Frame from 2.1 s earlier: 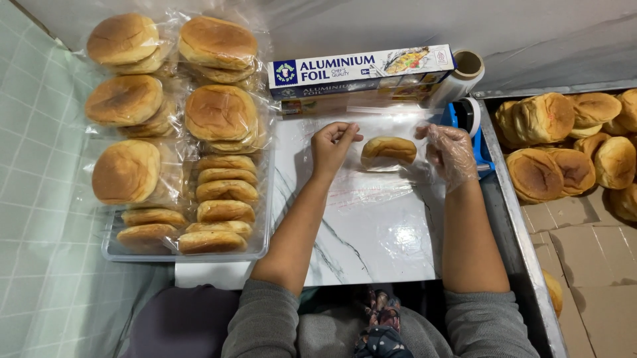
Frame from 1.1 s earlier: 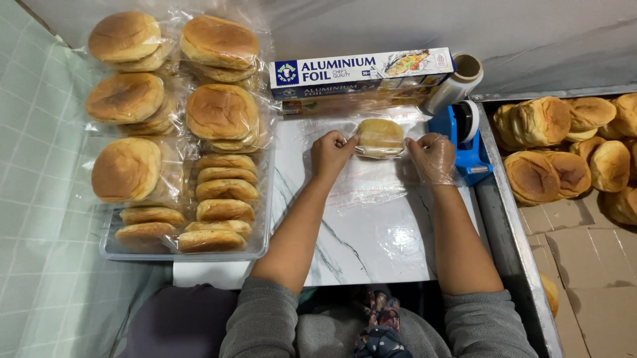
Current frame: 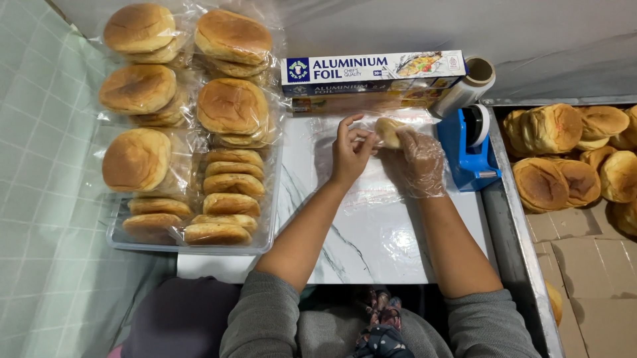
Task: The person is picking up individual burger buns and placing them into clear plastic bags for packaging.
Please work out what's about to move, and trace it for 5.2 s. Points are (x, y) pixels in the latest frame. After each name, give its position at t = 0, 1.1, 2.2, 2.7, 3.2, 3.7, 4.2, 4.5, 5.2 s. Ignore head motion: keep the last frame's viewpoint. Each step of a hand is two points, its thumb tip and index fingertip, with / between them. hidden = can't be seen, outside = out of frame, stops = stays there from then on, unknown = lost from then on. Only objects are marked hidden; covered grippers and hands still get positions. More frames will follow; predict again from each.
burger bun in clear plastic bag: (391, 132) (375, 144) (378, 122) outside (147, 8) (154, 12) (134, 27) stops
empty clear plastic bag: hidden hidden hidden (362, 164) (362, 164) (362, 164) (362, 164) (362, 164) (377, 158)
left hand: (373, 135)/(361, 118) (377, 137)/(370, 128) (373, 122)/(365, 113) outside (127, 8)/outside (138, 5)/outside (273, 5)/outside (426, 145)/(439, 131) (406, 186)/(406, 150)
right hand: (394, 140)/(396, 130) (384, 153)/(387, 146) (398, 148)/(398, 147) (392, 149)/(392, 148) (391, 151)/(391, 150) (391, 150)/(390, 150) (394, 145)/(394, 144) (412, 137)/(416, 132) (437, 129)/(436, 130)

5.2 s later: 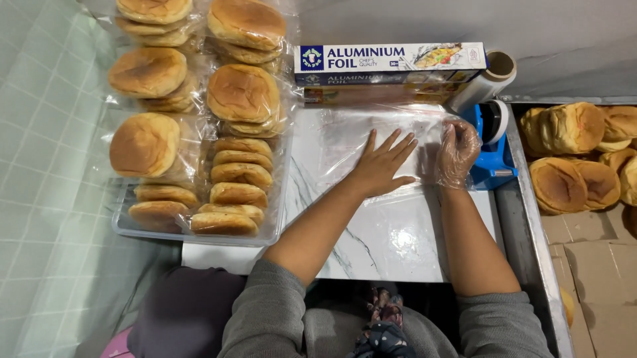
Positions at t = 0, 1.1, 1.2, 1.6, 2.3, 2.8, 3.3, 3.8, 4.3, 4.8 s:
empty clear plastic bag: (388, 149) (388, 152) (388, 152) (394, 153) (397, 152) (397, 153) (399, 152) (396, 139) (398, 137) (393, 141)
left hand: (416, 180)/(417, 144) (397, 185)/(393, 128) (392, 181)/(393, 133) (393, 179)/(395, 134) (398, 170)/(389, 130) (395, 149)/(395, 121) (384, 135)/(389, 139) (397, 145)/(400, 136) (403, 148)/(406, 143) (399, 150)/(399, 144)
right hand: (451, 122)/(449, 124) (390, 155)/(397, 149) (396, 148)/(400, 147) (422, 127)/(422, 136) (415, 144)/(429, 121) (422, 137)/(436, 117) (436, 130)/(451, 116) (400, 147)/(415, 124) (417, 138)/(425, 123) (415, 161)/(415, 161)

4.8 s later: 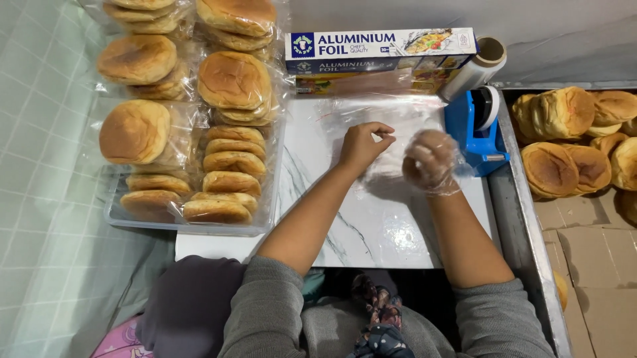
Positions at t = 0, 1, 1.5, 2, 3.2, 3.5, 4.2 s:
left hand: (392, 140)/(393, 133) (424, 154)/(418, 158) (427, 153)/(419, 157) (436, 180)/(430, 183) (379, 123)/(386, 96) (383, 123)/(382, 96) (371, 115)/(389, 106)
right hand: (408, 149)/(408, 149) (431, 123)/(416, 95) (426, 122)/(410, 95) (441, 117)/(427, 87) (396, 133)/(381, 117) (397, 134)/(387, 104) (419, 136)/(395, 117)

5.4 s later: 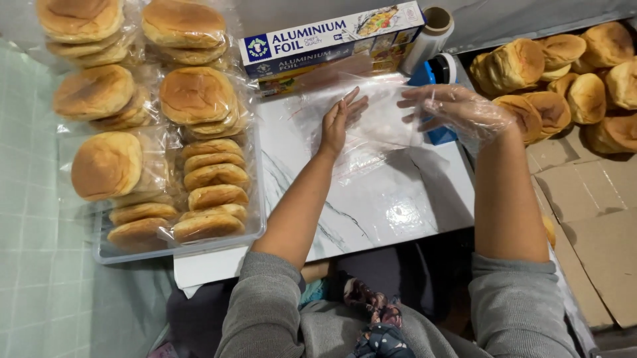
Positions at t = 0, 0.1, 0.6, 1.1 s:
left hand: (340, 100)/(356, 88) (341, 101)/(357, 88) (333, 99)/(349, 88) (323, 105)/(340, 92)
right hand: (424, 103)/(403, 95) (452, 93)/(431, 87) outside (589, 87)/(588, 76)

